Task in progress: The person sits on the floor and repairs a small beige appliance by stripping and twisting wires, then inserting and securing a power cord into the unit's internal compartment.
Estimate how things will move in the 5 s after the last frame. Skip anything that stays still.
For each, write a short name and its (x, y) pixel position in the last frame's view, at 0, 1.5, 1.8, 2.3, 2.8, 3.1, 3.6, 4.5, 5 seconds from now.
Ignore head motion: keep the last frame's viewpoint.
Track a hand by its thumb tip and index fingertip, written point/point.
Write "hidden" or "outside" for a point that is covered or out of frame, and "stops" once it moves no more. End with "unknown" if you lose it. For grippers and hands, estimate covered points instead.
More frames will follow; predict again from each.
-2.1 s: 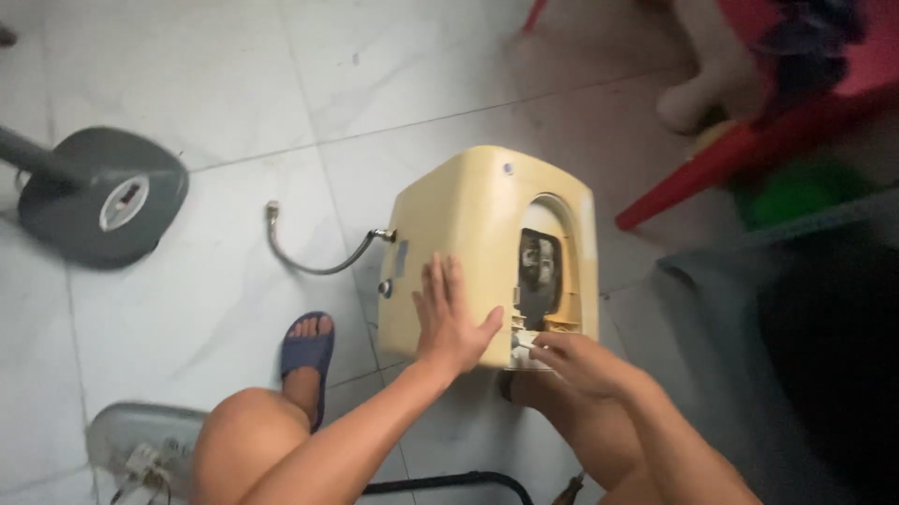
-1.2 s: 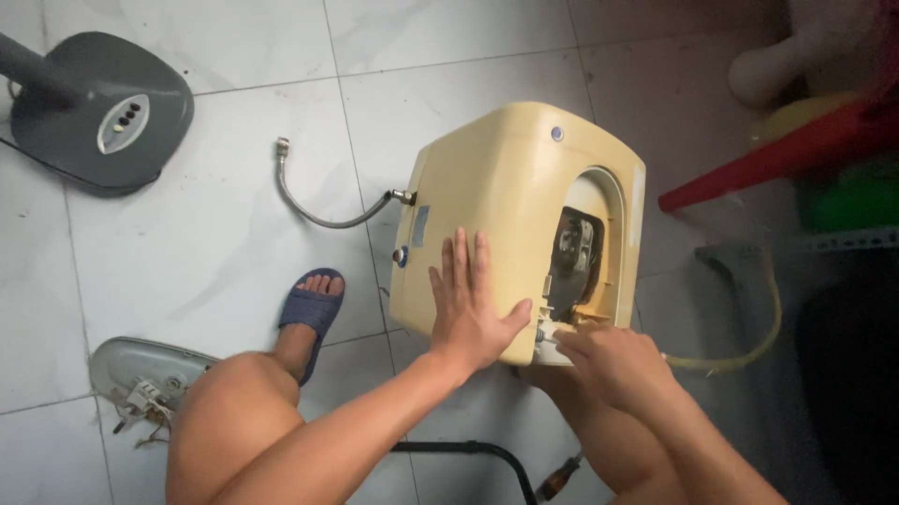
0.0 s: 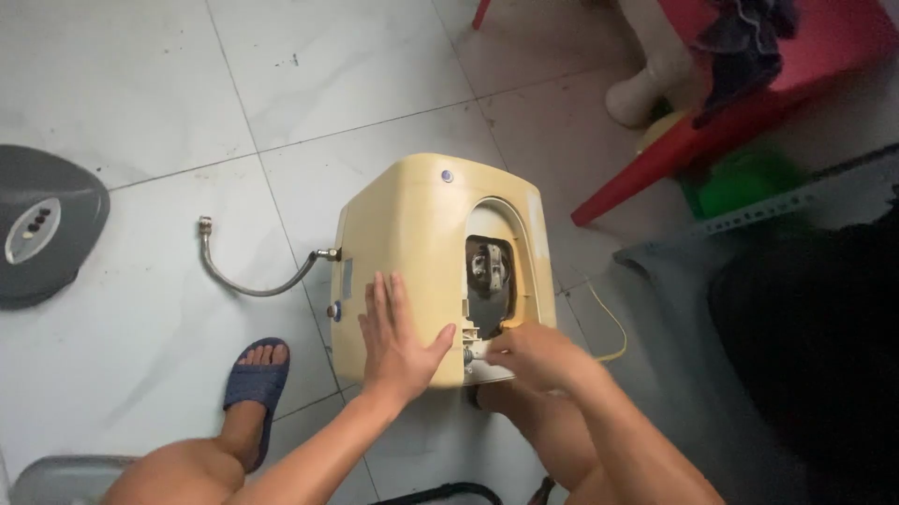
white power cord: (483, 351) (571, 332) (486, 359) (564, 339) (568, 356) (578, 363) (481, 353) (491, 360) (500, 364)
right hand: (495, 357)/(491, 361) (503, 364)/(518, 359) (495, 365)/(501, 378) (503, 375)/(494, 370) (472, 360)/(495, 371) (480, 362)/(487, 369) (486, 361)/(513, 373) (509, 365)/(526, 376) (522, 366)/(534, 383)

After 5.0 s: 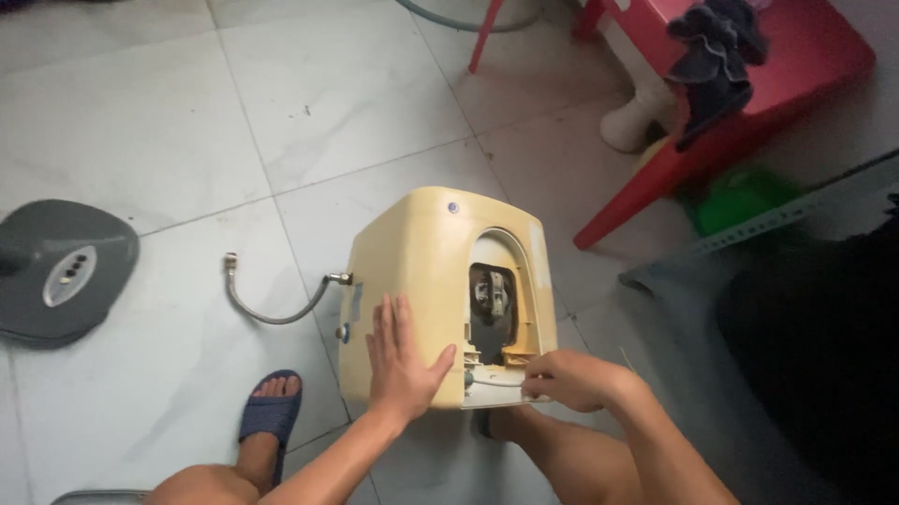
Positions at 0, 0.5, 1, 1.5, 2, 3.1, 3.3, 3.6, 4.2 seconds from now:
white power cord: (503, 384) (493, 381) (481, 382) (480, 380) (480, 380) (490, 383) (479, 377) (489, 382) (486, 384)
right hand: (524, 386)/(536, 403) (508, 387)/(521, 398) (492, 384)/(508, 398) (486, 380)/(508, 397) (491, 382)/(505, 396) (504, 382)/(509, 400) (489, 380)/(502, 397) (506, 379)/(499, 388) (496, 384)/(499, 399)

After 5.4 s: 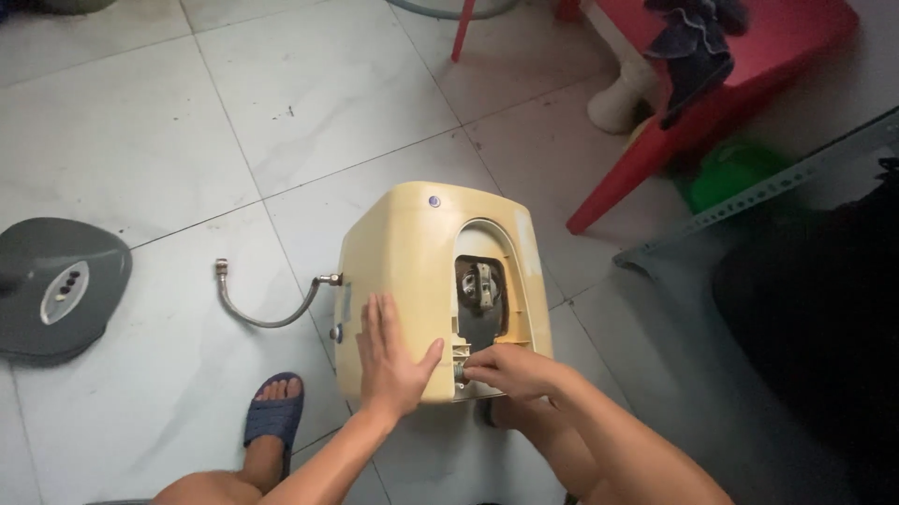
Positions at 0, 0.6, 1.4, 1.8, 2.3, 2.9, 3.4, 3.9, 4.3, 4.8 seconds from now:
white power cord: (468, 373) (465, 373) (509, 364) (483, 370) (482, 375) (487, 374) (478, 372) (479, 373) (484, 371) (470, 374)
right hand: (466, 372)/(480, 382) (465, 372)/(481, 386) (540, 356)/(538, 370) (500, 368)/(521, 383) (500, 378)/(525, 384) (504, 373)/(501, 382) (489, 373)/(486, 382) (487, 377)/(488, 392) (497, 372)/(494, 385) (477, 373)/(491, 391)

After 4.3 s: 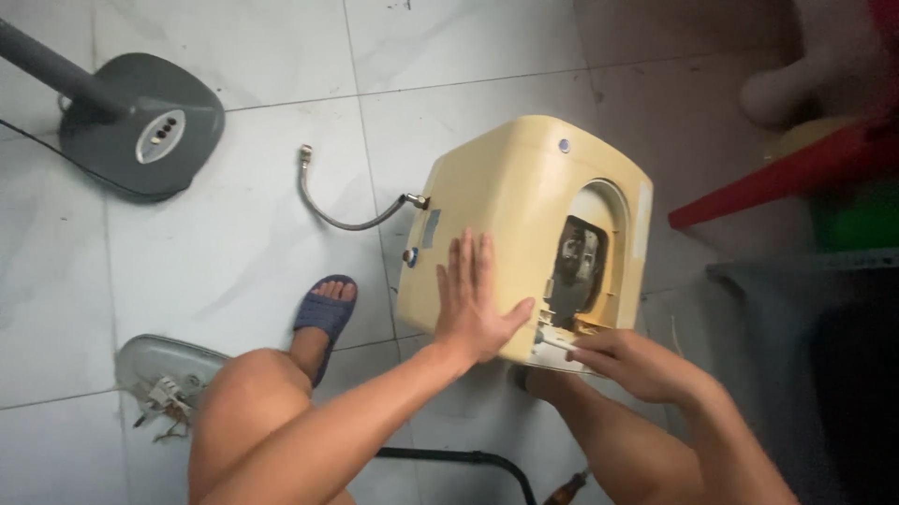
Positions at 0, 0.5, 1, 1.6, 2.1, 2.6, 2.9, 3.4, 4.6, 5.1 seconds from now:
white power cord: (560, 344) (544, 341) (587, 352) (589, 352) (553, 345) (593, 356) (591, 355) (553, 342) stops
right hand: (577, 350)/(566, 361) (553, 344)/(561, 366) (611, 366)/(610, 387) (609, 361)/(600, 362) (563, 346)/(554, 348) (627, 365)/(612, 368) (621, 362)/(607, 368) (564, 350)/(559, 351) (569, 352)/(572, 370) (565, 356)/(568, 370)

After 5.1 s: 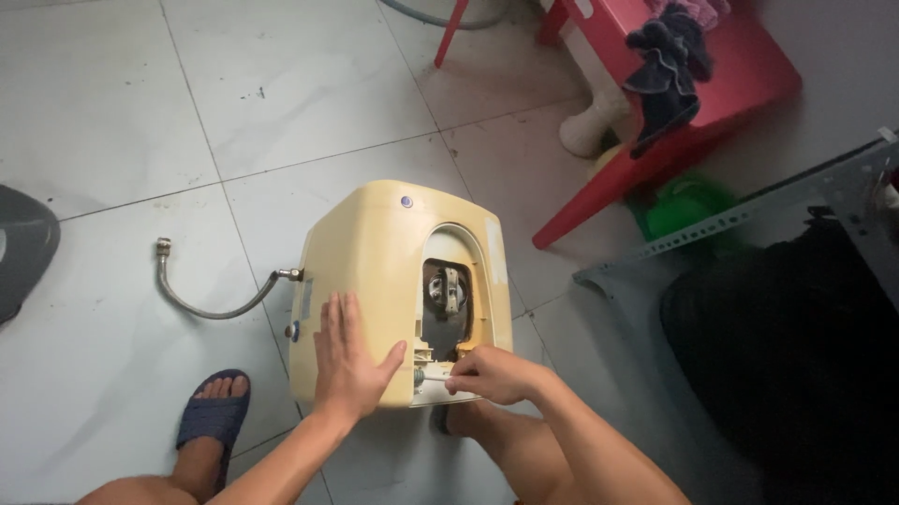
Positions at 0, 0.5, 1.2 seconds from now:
white power cord: (437, 377) (467, 374) (461, 381)
right hand: (447, 385)/(454, 398) (496, 379)/(497, 388) (489, 383)/(507, 395)

